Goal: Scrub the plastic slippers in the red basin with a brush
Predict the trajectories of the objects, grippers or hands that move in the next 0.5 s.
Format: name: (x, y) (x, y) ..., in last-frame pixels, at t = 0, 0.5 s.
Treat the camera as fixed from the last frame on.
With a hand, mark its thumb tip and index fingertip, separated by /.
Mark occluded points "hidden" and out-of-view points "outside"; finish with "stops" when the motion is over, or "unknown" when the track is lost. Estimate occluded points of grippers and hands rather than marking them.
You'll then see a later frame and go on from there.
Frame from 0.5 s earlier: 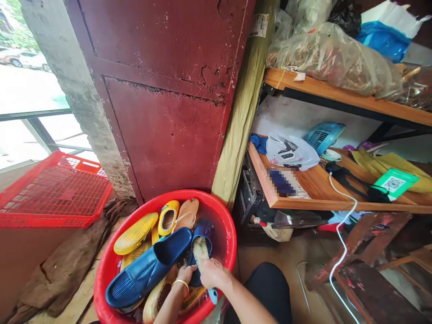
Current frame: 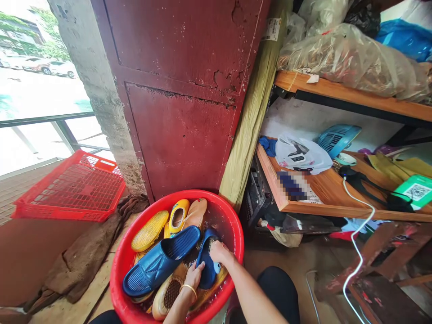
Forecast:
right hand: (205, 257)/(208, 250) (215, 262)/(210, 256)

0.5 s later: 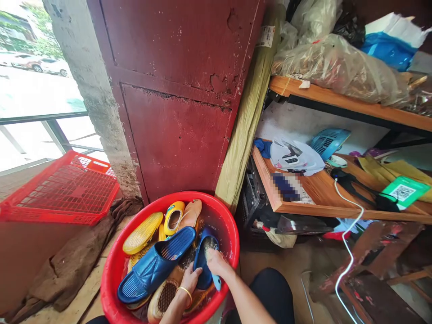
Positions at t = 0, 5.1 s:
scrub brush with light blue handle: (213, 259) (228, 243)
left hand: (201, 267)/(203, 262) (193, 280)/(189, 256)
right hand: (211, 262)/(206, 256) (236, 257)/(229, 237)

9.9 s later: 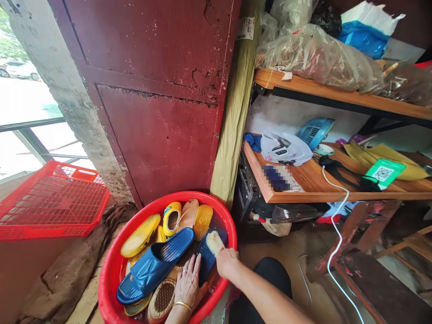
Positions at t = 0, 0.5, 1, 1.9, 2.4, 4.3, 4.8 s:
scrub brush with light blue handle: hidden (223, 254) (228, 249) (224, 258) (227, 237) hidden (210, 255)
blue plastic slipper: (208, 252) (207, 254) (206, 245) (202, 249) (198, 245) (199, 256) (200, 254)
left hand: (200, 285)/(199, 259) (199, 285)/(200, 263) (195, 270)/(194, 257) (190, 269)/(191, 259) (186, 267)/(187, 258) (191, 265)/(191, 261) (192, 263)/(192, 260)

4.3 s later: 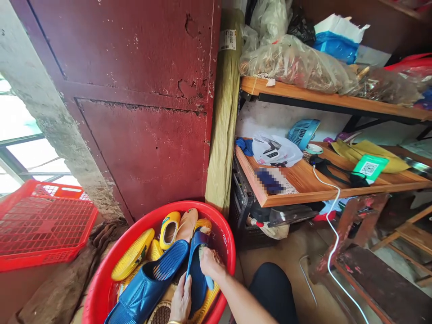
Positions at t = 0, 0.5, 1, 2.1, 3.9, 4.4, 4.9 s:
scrub brush with light blue handle: hidden (207, 267) (206, 299) hidden hidden (229, 256) (225, 233)
blue plastic slipper: (196, 268) (197, 267) (198, 260) (197, 267) (193, 266) (199, 258) (164, 228)
left hand: (187, 280)/(188, 274) (188, 278)/(189, 274) (181, 286)/(187, 278) (187, 280)/(187, 276) (186, 281)/(191, 275) (191, 278)/(193, 266) (145, 255)/(150, 241)

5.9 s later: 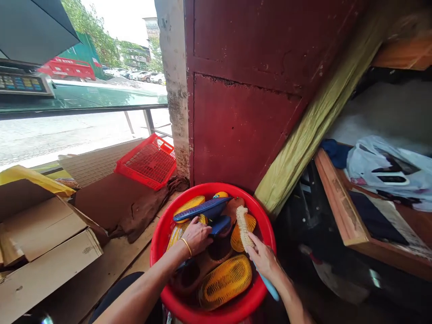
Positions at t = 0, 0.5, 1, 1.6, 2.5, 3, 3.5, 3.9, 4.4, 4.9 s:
scrub brush with light blue handle: (251, 245) (250, 260) (247, 255) (244, 250) (246, 248) (249, 249) (255, 245) (227, 278) (219, 286) (231, 280)
blue plastic slipper: (216, 226) (214, 225) (207, 248) (200, 258) (210, 266) (205, 264) (201, 262) (191, 263) stops
left hand: (213, 242)/(211, 243) (215, 231)/(213, 225) (219, 258)/(216, 243) (223, 257)/(217, 261) (225, 252)/(226, 251) unknown
right hand: (249, 247)/(247, 234) (255, 273)/(251, 248) unknown

